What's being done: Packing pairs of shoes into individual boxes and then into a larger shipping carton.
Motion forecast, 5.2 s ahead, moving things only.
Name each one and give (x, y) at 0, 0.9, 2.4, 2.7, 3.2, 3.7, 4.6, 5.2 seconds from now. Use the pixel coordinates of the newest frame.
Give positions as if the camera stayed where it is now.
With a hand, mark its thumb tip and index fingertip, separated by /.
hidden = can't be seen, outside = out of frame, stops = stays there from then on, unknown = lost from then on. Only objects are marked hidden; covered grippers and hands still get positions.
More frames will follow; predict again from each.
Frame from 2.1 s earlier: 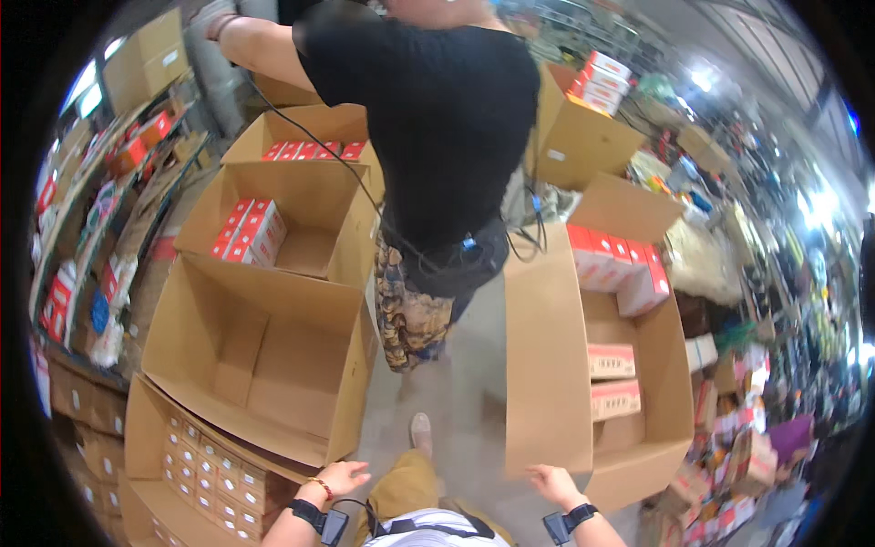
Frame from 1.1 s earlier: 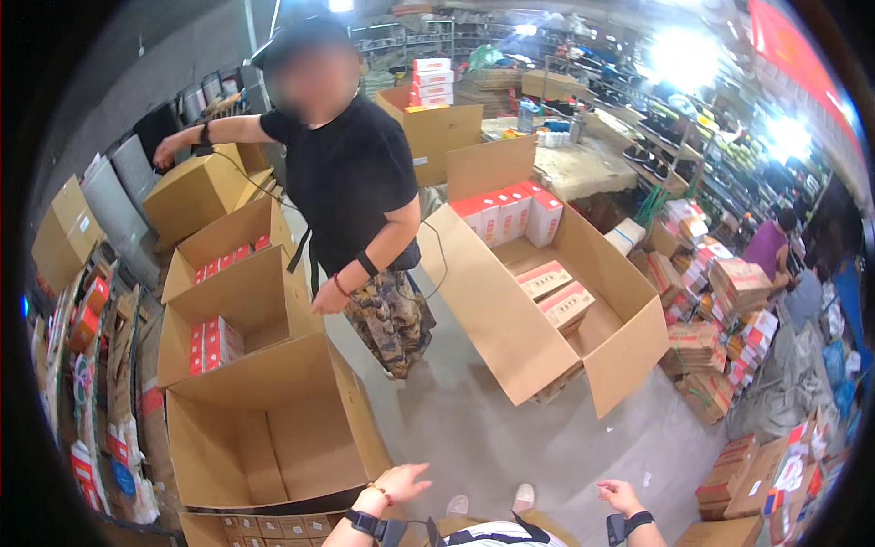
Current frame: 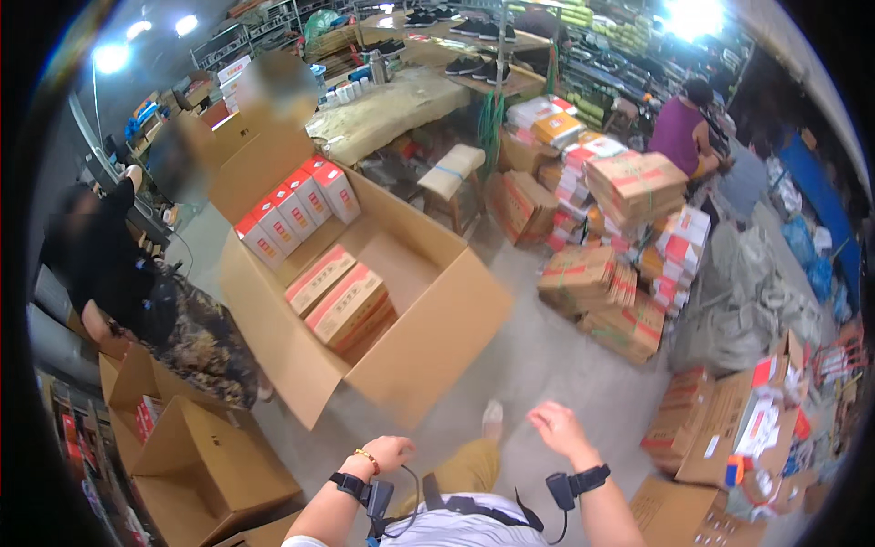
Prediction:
left hand: (409, 459)/(410, 451) (527, 216)/(521, 213) (433, 205)/(433, 209) (393, 131)/(395, 136) (377, 128)/(380, 129) (381, 128)/(378, 130) (417, 161)/(417, 164) (436, 115)/(438, 113)
right hand: (534, 417)/(535, 416) (634, 230)/(638, 235) (423, 126)/(427, 129) (420, 110)/(425, 113) (413, 113)/(415, 110) (404, 105)/(406, 106) (491, 143)/(492, 145) (532, 120)/(532, 124)

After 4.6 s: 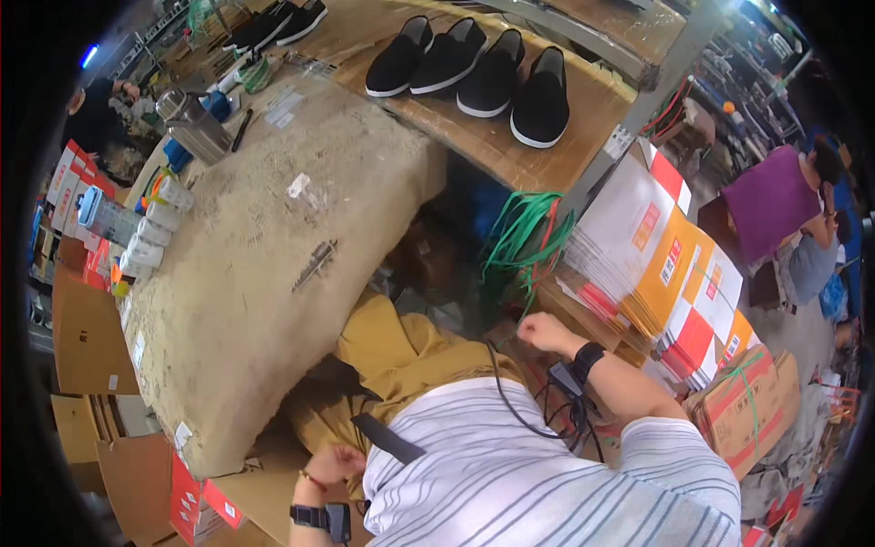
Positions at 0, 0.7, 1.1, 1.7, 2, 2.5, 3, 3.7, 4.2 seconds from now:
white, orange and red shoe box: (648, 242) (648, 242) (653, 251) (641, 232) (641, 231) (684, 229) (719, 167) (216, 289) (225, 293)
left hand: (365, 468)/(364, 462) (369, 367)/(374, 345) (359, 369)/(362, 349) (362, 381)/(365, 356) (358, 384)/(362, 357) (376, 373)/(381, 345) (571, 301)/(500, 126) (188, 366)/(184, 354) (214, 373)/(198, 385)
right hand: (518, 338)/(520, 336) (625, 286)/(621, 291) (659, 311)/(659, 327) (662, 296)/(659, 306) (661, 300)/(658, 307) (712, 283)/(707, 280) (746, 328)/(746, 292) (336, 144)/(316, 180) (329, 248)/(323, 210)

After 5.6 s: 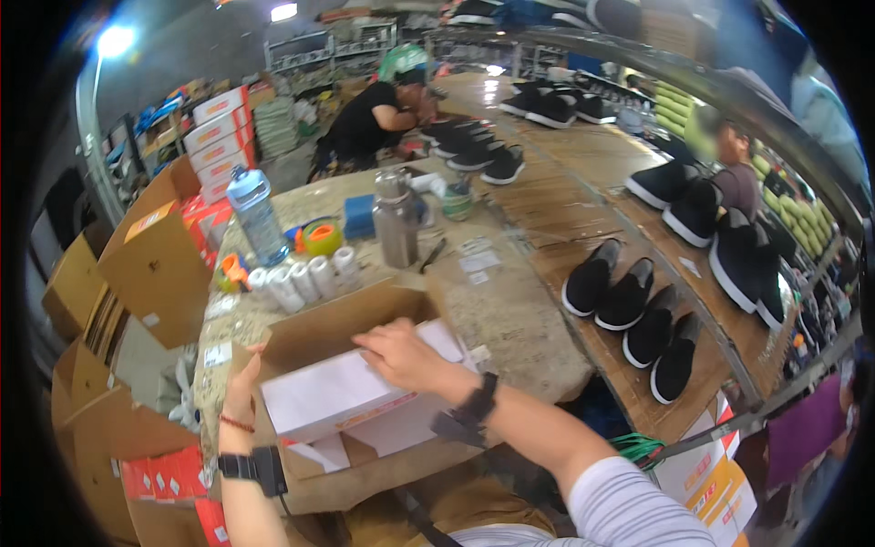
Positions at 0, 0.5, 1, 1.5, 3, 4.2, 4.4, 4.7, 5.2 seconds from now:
white, orange and red shoe box: (362, 372) (345, 378) (377, 391) (372, 411) (315, 403) (317, 393) (316, 391) (337, 421) (123, 507)
pair of black slip-on shoes: (677, 197) (677, 197) (677, 197) (656, 190) (401, 386) hidden hidden hidden hidden
left hand: (259, 357)/(263, 341) (291, 381)/(266, 347) (314, 392)/(299, 368) (360, 416)/(341, 398) (328, 422)/(332, 401) (326, 438)/(308, 375) (332, 434)/(308, 374) (308, 439)/(269, 417) unknown
right hand: (367, 358)/(359, 346) (400, 333)/(410, 303) (409, 342)/(418, 313) (636, 154)/(658, 150) (420, 379)/(417, 345) (405, 387)/(351, 349) (403, 383)/(361, 340) (464, 324)/(443, 308) (346, 409)/(335, 387)

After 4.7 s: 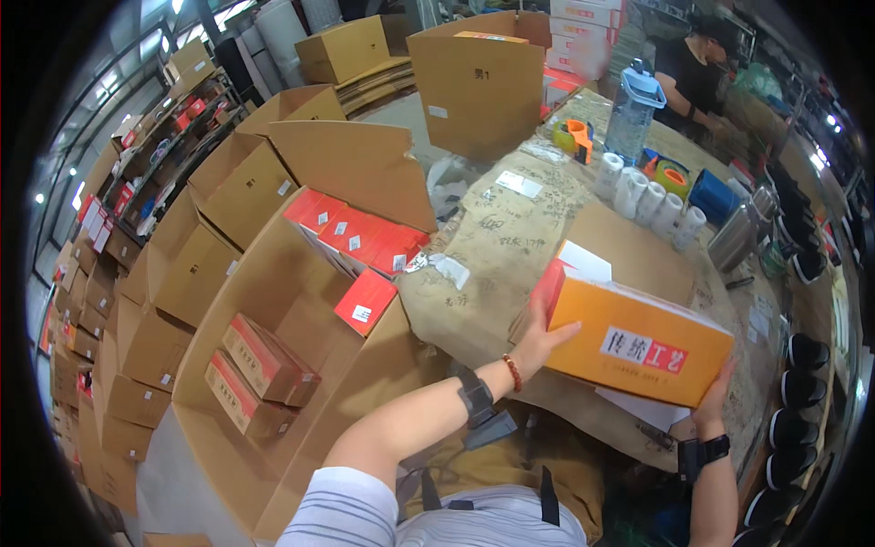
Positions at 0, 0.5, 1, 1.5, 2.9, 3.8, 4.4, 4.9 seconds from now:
white, orange and red shoe box: (633, 342) (306, 218) (329, 282) (337, 280) stops
white, orange and red shoe box: (622, 253) (622, 253) (622, 253) (622, 253) (663, 324) (655, 339) (641, 372) (642, 371)
left hand: (579, 326)/(552, 274) (275, 306)/(211, 204) (342, 303)/(321, 266) (508, 320)/(511, 283) (602, 233)/(611, 225) (618, 301)/(627, 268) (632, 357)/(637, 324) (636, 363)/(643, 325)
right hand: (746, 365)/(735, 334) (622, 333)/(622, 306) (583, 342)/(592, 314) (625, 337)/(639, 319) (708, 378)/(711, 349) (709, 364)/(728, 325) unknown

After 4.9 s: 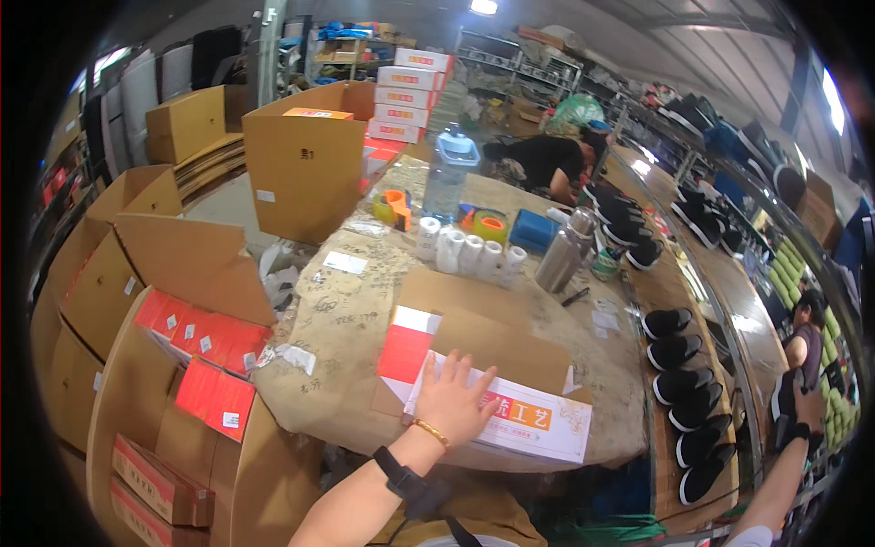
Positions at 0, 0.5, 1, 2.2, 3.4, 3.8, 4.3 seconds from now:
white, orange and red shoe box: (503, 403) (506, 407) (479, 353) (499, 344) (489, 366) (408, 374) (143, 369)
pair of black slip-on shoes: (793, 408) (757, 366) (610, 395) (493, 357) hidden hidden hidden
left hand: (494, 399)/(490, 365) (495, 397)/(495, 379) (533, 413)/(539, 401) (433, 342)/(419, 306) (467, 405)/(473, 342) (327, 420)/(289, 344) (153, 390)/(130, 331)
right hand: (796, 384)/(819, 385) (771, 360)/(773, 360) (610, 381)/(598, 366) (558, 347)/(564, 341) (541, 387)/(543, 346) (556, 363)/(523, 348) (432, 394)/(424, 367)

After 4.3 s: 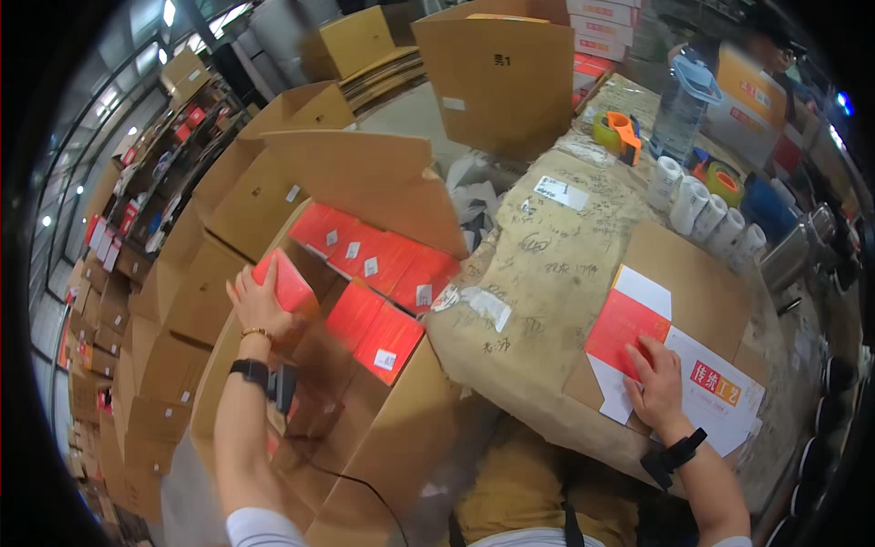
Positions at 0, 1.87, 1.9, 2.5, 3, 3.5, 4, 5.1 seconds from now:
left hand: (296, 317)/(272, 256) (605, 542)/(640, 526) (605, 542)/(640, 526) outside/(650, 537) outside/(646, 542) outside/(647, 540) outside/(637, 534) (728, 527)/(719, 528)
right hand: (628, 383)/(633, 349) outside outside outside outside outside outside unknown

